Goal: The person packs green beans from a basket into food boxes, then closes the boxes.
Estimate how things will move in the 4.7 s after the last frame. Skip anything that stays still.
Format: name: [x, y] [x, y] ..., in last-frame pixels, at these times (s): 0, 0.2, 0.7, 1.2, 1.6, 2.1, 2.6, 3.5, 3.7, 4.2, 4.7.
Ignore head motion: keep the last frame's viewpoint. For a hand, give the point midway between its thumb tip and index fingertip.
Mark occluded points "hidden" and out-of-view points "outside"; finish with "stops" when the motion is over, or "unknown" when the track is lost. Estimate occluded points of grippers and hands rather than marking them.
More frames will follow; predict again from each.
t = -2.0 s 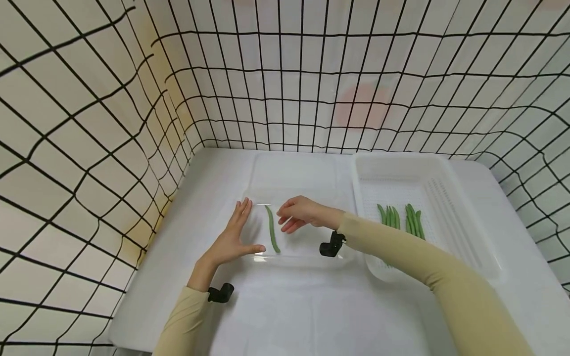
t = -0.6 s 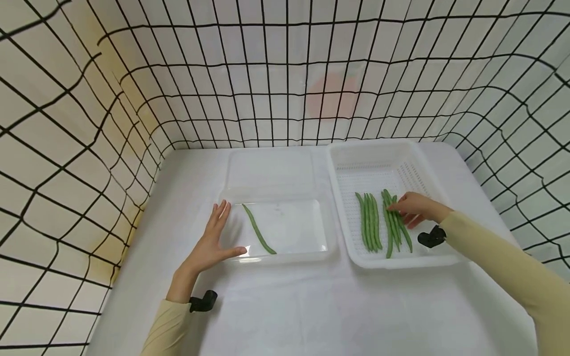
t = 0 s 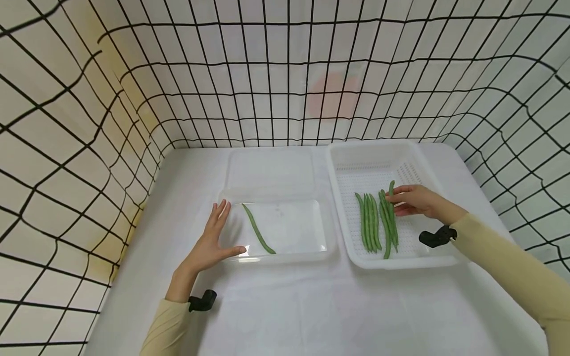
green bean: [392, 211] [381, 203] [322, 201] [278, 216] [264, 228] stops
green bean: [394, 227] [394, 227] [394, 227] [394, 227] [394, 227] [394, 227] [394, 227] [386, 204] [380, 191] [324, 192] [277, 217]
right hand: [389, 198] [380, 185] [318, 182] [279, 199] [292, 196] [353, 182] [392, 196] [385, 191] [379, 178] [323, 182] [286, 201]

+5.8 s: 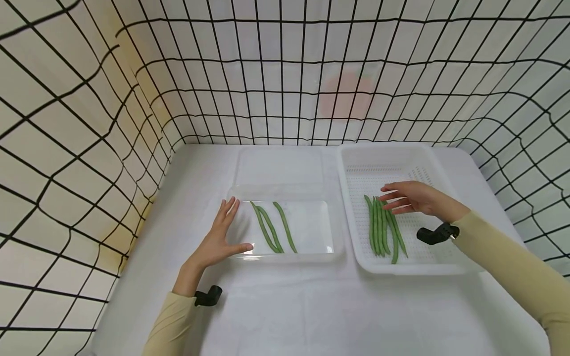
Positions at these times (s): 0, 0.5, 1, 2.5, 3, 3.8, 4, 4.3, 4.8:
green bean: [397, 229] [397, 229] [399, 231] [309, 211] [287, 224] stops
green bean: [395, 236] [395, 236] [395, 236] [395, 236] [395, 236] [395, 236] [395, 236] [393, 234] [389, 219]
right hand: [387, 188] [395, 204] [388, 212] [308, 192] [328, 188] [394, 197] [394, 203] [387, 212] [389, 203]

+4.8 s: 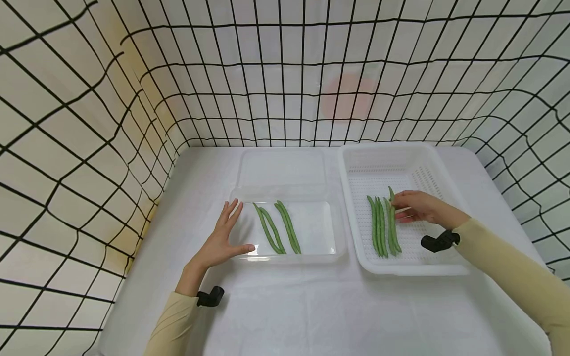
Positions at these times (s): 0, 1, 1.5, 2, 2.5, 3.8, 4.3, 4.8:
green bean: [392, 220] [368, 199] [334, 207] [303, 229] stops
green bean: [389, 228] [389, 228] [389, 228] [389, 228] [389, 228] [388, 228] [383, 201] [352, 196]
right hand: [392, 203] [363, 180] [320, 191] [314, 203] [372, 184] [384, 213] [381, 189] [349, 182]

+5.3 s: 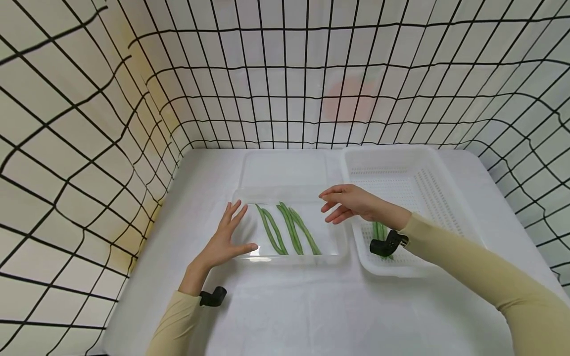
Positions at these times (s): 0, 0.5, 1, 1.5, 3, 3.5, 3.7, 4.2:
green bean: [385, 232] [385, 232] [385, 232] [385, 232] [339, 205] [325, 214] [308, 225] [308, 225]
right hand: [326, 197] [359, 188] [386, 201] [384, 215] [339, 193] [334, 198] [337, 198] [370, 194]

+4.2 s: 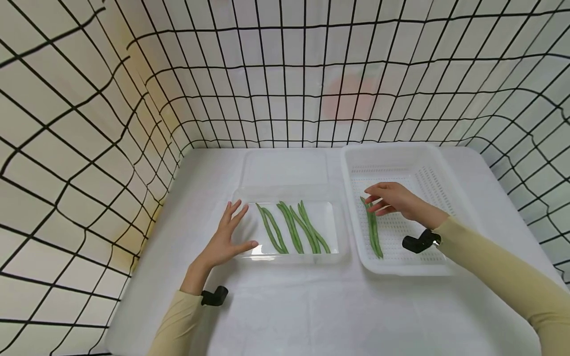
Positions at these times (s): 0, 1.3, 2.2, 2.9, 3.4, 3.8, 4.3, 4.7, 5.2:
green bean: [375, 230] [367, 234] [365, 209] [352, 201] [344, 202] [344, 203] [342, 205] [333, 211] [323, 227]
right hand: [370, 193] [365, 217] [367, 195] [351, 186] [344, 187] [344, 187] [342, 189] [333, 195] [347, 184]

